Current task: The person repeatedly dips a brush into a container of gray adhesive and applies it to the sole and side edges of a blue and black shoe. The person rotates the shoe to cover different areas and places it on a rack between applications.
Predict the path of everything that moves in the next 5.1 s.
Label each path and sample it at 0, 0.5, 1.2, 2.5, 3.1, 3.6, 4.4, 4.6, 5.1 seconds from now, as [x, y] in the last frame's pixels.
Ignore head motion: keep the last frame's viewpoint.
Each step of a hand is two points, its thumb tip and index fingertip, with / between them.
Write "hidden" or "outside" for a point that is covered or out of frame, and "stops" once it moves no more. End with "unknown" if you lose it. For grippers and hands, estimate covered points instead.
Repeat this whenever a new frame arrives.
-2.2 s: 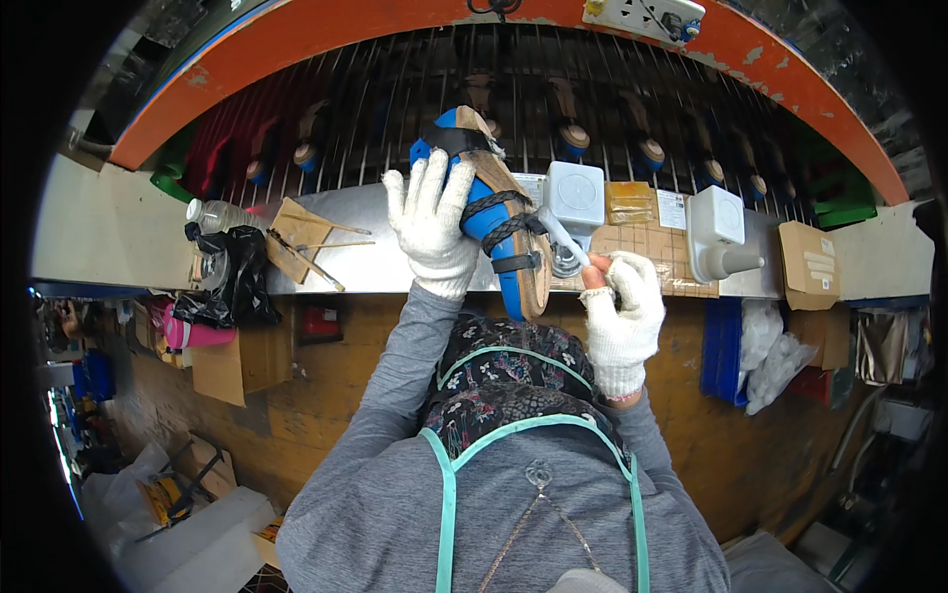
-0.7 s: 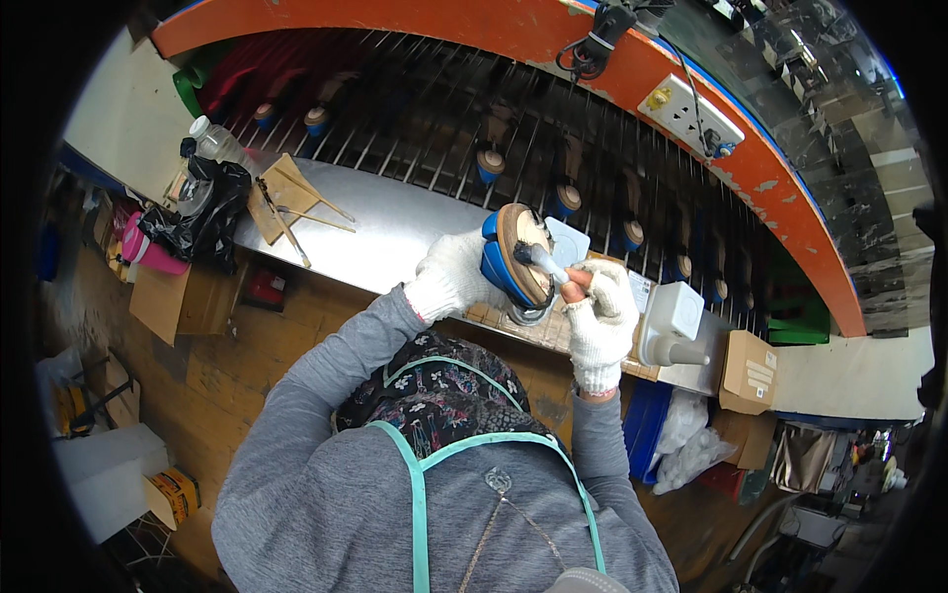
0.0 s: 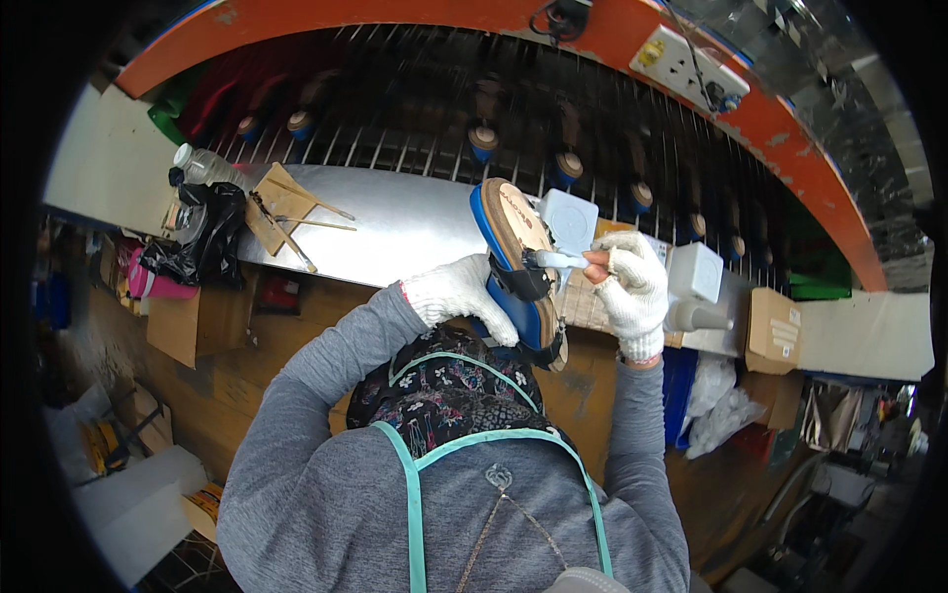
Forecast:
blue and black sandal on a last: [518, 270] [434, 280] [436, 270] [476, 259] [487, 260] [488, 256] [476, 224] [478, 227] [484, 259]
white-handled adhesive brush: [558, 259] [565, 293] [556, 297] [529, 236] [531, 248] [530, 252] [528, 283] [532, 295] [542, 249]
left hand: [510, 349]/[529, 285] [370, 232]/[437, 220] [376, 223]/[424, 218] [461, 231]/[489, 216] [467, 232]/[488, 214] [471, 227]/[487, 208] [468, 191]/[477, 178] [470, 192]/[481, 181] [457, 214]/[488, 210]
right hand: [585, 276]/[588, 260] [579, 315]/[583, 313] [569, 314]/[565, 317] [559, 253]/[563, 240] [557, 278]/[561, 271] [558, 278]/[566, 266] [561, 296]/[569, 281] [564, 298]/[572, 283] [565, 272]/[565, 265]

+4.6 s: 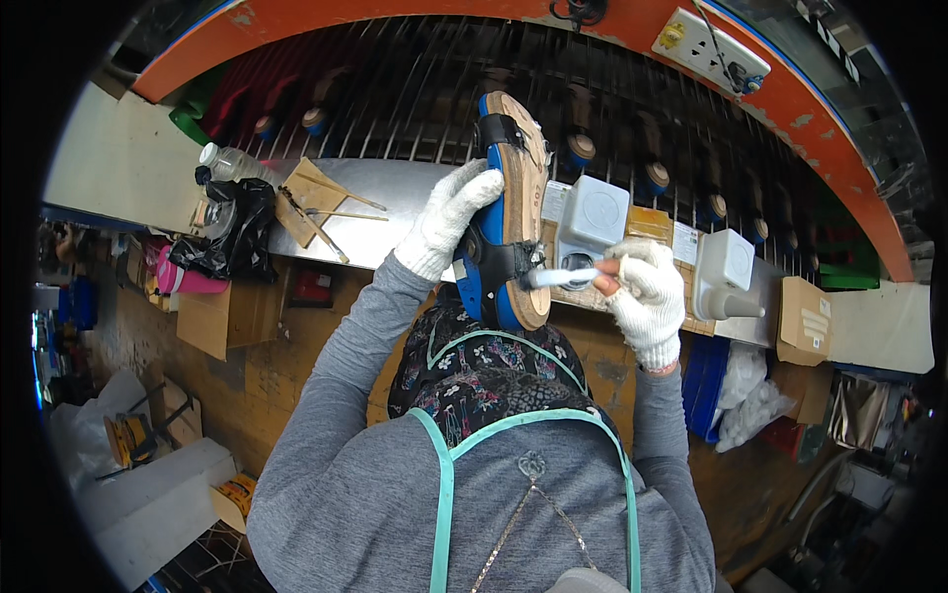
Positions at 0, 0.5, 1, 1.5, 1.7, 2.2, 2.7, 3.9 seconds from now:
blue and black sandal on a last: [507, 211] [513, 242] [476, 242] [478, 233] [483, 238] [491, 276] [497, 293] [384, 104]
white-handled adhesive brush: [561, 277] [571, 232] [560, 296] [544, 271] [547, 274] [525, 265] [497, 247] hidden
left hand: [497, 175]/[508, 166] [485, 197]/[515, 194] [462, 208]/[469, 205] [466, 195]/[476, 196] [462, 182]/[488, 193] [498, 243]/[548, 246] [484, 276]/[525, 277] [360, 119]/[383, 124]
right hand: [593, 280]/[601, 265] [594, 255]/[594, 247] [591, 315]/[596, 308] [575, 288]/[579, 276] [577, 287]/[579, 273] [553, 264]/[554, 244] [522, 234]/[522, 211] [471, 127]/[494, 126]

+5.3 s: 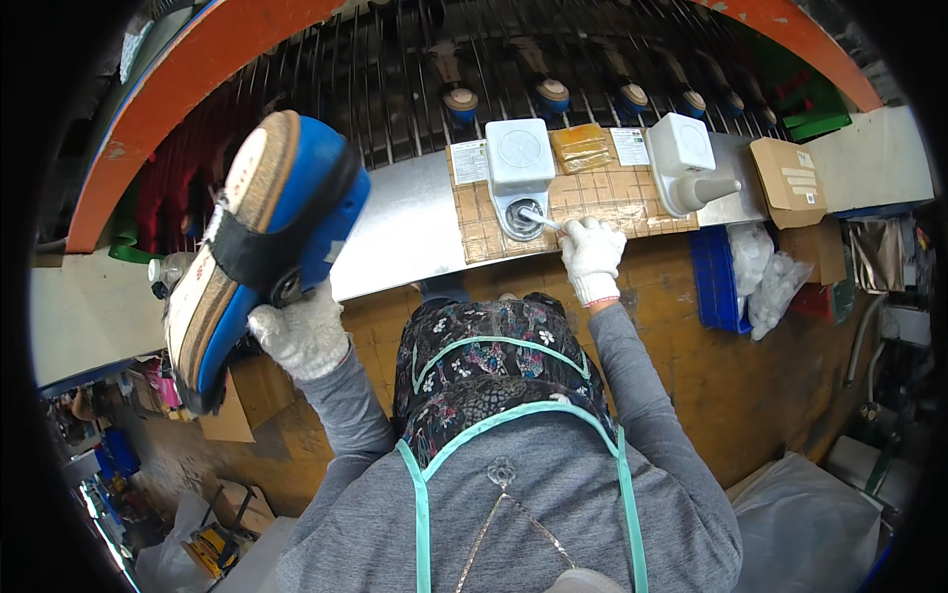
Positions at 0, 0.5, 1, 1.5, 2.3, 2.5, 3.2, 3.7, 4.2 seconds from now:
blue and black sandal on a last: [264, 249] [300, 252] [447, 210] [460, 228] [433, 212] [412, 208] [418, 205] [402, 188] [416, 178]
white-handled adhesive brush: [541, 221] [548, 233] [525, 184] [511, 132] [498, 162] [495, 229] [463, 152] [471, 192] [498, 179]
left hand: [249, 319]/[244, 244] [326, 223]/[270, 197] [426, 201]/[410, 181] [436, 226]/[422, 213] [406, 212]/[393, 202] [393, 208]/[378, 198] [396, 203]/[395, 193] [379, 180]/[367, 166] [401, 170]/[377, 153]
right hand: [562, 237]/[566, 234] [566, 244]/[563, 253] [567, 219]/[576, 199] [557, 173]/[567, 152] [545, 187]/[551, 174] [534, 242]/[531, 228] [525, 182]/[533, 161] [527, 206]/[528, 189] [532, 215]/[529, 211]

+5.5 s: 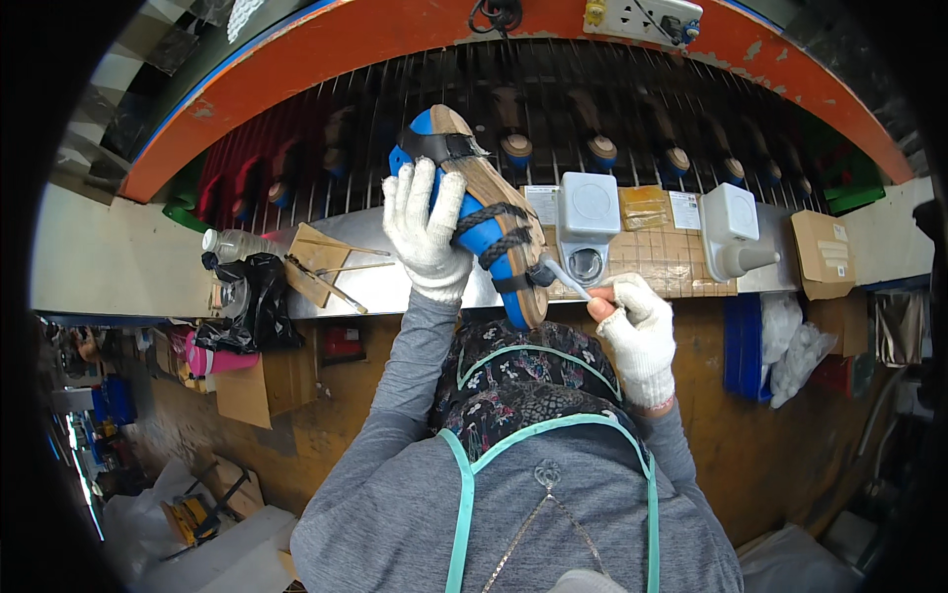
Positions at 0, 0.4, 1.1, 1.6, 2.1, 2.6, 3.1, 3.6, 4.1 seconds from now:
blue and black sandal on a last: [477, 216] [487, 217] [493, 221] [501, 217] [526, 226] [508, 222] [530, 252] [436, 266] [452, 261]
white-handled adhesive brush: [566, 279] [562, 261] [565, 275] [566, 252] [554, 222] [542, 202] [552, 198] [602, 267] [599, 278]
left hand: [473, 208]/[460, 175] [484, 208]/[470, 173] [486, 211]/[463, 174] [487, 213]/[471, 173] [533, 258]/[505, 201] [527, 307]/[534, 238] [531, 331]/[551, 257] [394, 245]/[459, 220] [391, 237]/[457, 216]
right hand: [589, 305]/[590, 295] [588, 293]/[591, 290] [589, 306]/[591, 301] [588, 275]/[592, 263] [581, 238]/[581, 223] [562, 208]/[563, 189] [584, 211]/[583, 199] [620, 284]/[625, 286] [615, 287]/[612, 292]

